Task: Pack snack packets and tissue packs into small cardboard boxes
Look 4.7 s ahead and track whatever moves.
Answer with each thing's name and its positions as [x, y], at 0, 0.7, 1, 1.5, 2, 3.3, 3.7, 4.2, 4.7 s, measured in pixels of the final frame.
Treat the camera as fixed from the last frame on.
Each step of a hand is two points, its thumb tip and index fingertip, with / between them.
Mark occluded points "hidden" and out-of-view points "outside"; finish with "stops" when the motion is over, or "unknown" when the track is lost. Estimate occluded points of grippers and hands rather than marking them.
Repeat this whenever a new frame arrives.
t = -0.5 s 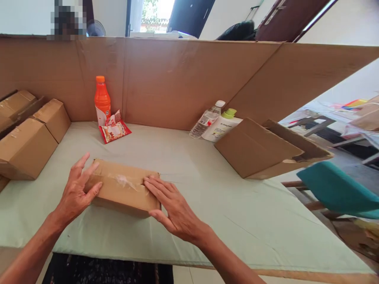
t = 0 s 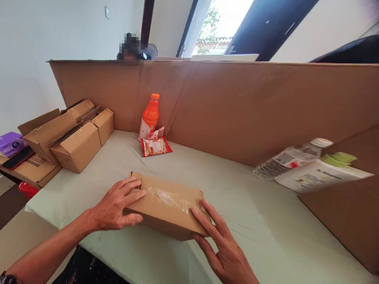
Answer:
small taped cardboard box: [167, 207] [116, 133] [116, 128] stops
empty open cardboard box: [349, 205] [349, 205] [349, 205] [349, 205] outside [166, 201] [181, 218] [182, 225] [175, 221]
red and white snack packet: [156, 147] [156, 147] [156, 147] [156, 147] [156, 147] [156, 147] [156, 147] [154, 146] [178, 174]
left hand: [140, 219]/[146, 195] [119, 144]/[118, 134] [118, 139]/[116, 128] [135, 175]/[132, 165] [190, 264]/[201, 240] [133, 210]/[135, 216] [128, 208]/[136, 215] [133, 206]/[144, 207] [127, 205]/[138, 208]
right hand: [198, 233]/[193, 211] [136, 183]/[132, 175] [134, 181]/[130, 176] [195, 178]/[191, 171] outside [190, 220]/[197, 232] [260, 227]/[244, 226] [162, 145]/[155, 140] [177, 168]/[174, 165]

